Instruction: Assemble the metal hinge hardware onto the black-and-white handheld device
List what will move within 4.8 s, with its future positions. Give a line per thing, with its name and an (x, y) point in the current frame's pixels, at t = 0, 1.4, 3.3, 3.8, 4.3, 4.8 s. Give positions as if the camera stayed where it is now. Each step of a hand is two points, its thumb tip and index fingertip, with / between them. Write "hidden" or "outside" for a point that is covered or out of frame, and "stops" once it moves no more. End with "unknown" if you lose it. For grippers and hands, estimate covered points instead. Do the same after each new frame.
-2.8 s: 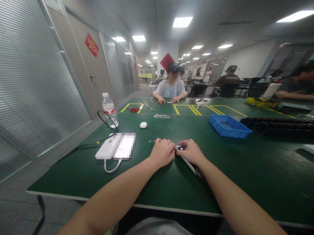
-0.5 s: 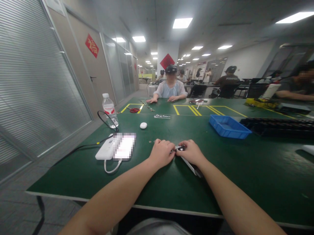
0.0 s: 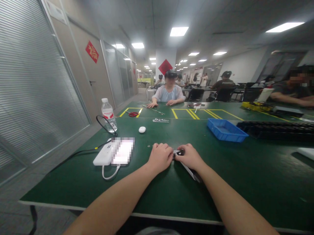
black-and-white handheld device: (187, 168) (189, 168) (311, 183) (310, 182) (308, 180) (299, 176)
metal hinge plate: (174, 153) (176, 152) (279, 166) stops
right hand: (176, 156)/(177, 151) (177, 156)/(178, 150) (291, 163)/(291, 160) unknown

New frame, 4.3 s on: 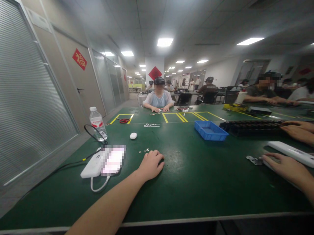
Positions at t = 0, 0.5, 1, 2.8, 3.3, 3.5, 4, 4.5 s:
black-and-white handheld device: (278, 170) (271, 167) hidden (277, 170) (265, 157) (266, 156) (270, 155) hidden
metal hinge plate: (255, 160) (253, 159) (251, 159) (252, 154) stops
right hand: (262, 155)/(263, 155) (251, 158)/(253, 158) (252, 156)/(251, 159) (266, 160)/(271, 162) (257, 146)/(260, 152) unknown

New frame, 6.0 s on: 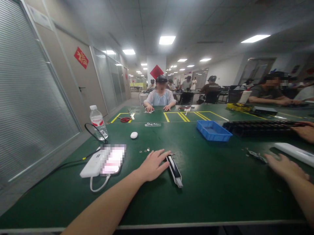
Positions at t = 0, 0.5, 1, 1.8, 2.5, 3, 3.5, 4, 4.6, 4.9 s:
metal hinge plate: (257, 156) (250, 152) hidden hidden (177, 147) (177, 147) (177, 147) (177, 147) (169, 150) (158, 150)
left hand: (169, 162)/(170, 152) (152, 152)/(148, 146) (145, 145)/(137, 141) (137, 144)/(141, 141) (149, 145)/(153, 142) (170, 162)/(170, 156) (170, 162)/(170, 158) (170, 163)/(170, 157) (168, 158)/(169, 155) (160, 154)/(160, 147)
right hand: (264, 152)/(278, 155) (251, 150)/(253, 149) (238, 147)/(239, 146) (202, 148)/(202, 147) (187, 143)/(182, 137) (224, 144)/(229, 142) (214, 142)/(213, 146) (185, 141)/(183, 145) (168, 142)/(166, 143) (160, 140)/(155, 146)

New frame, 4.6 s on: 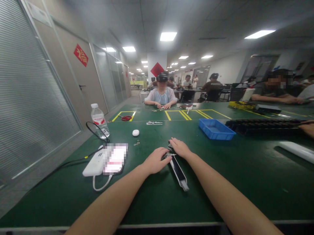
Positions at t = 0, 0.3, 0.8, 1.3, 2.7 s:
black-and-white handheld device: (179, 172) (179, 172) (179, 172) (180, 173) (170, 171)
metal hinge plate: (171, 148) (161, 149) (162, 151) (164, 149) (149, 155)
left hand: (171, 157)/(171, 154) (162, 152)/(162, 146) (168, 154)/(165, 141) (167, 150)/(166, 146) (155, 159)/(155, 151)
right hand: (170, 141)/(168, 141) (162, 138)/(157, 145) (170, 143)/(172, 145) (168, 163)/(174, 156) (159, 156)/(163, 156)

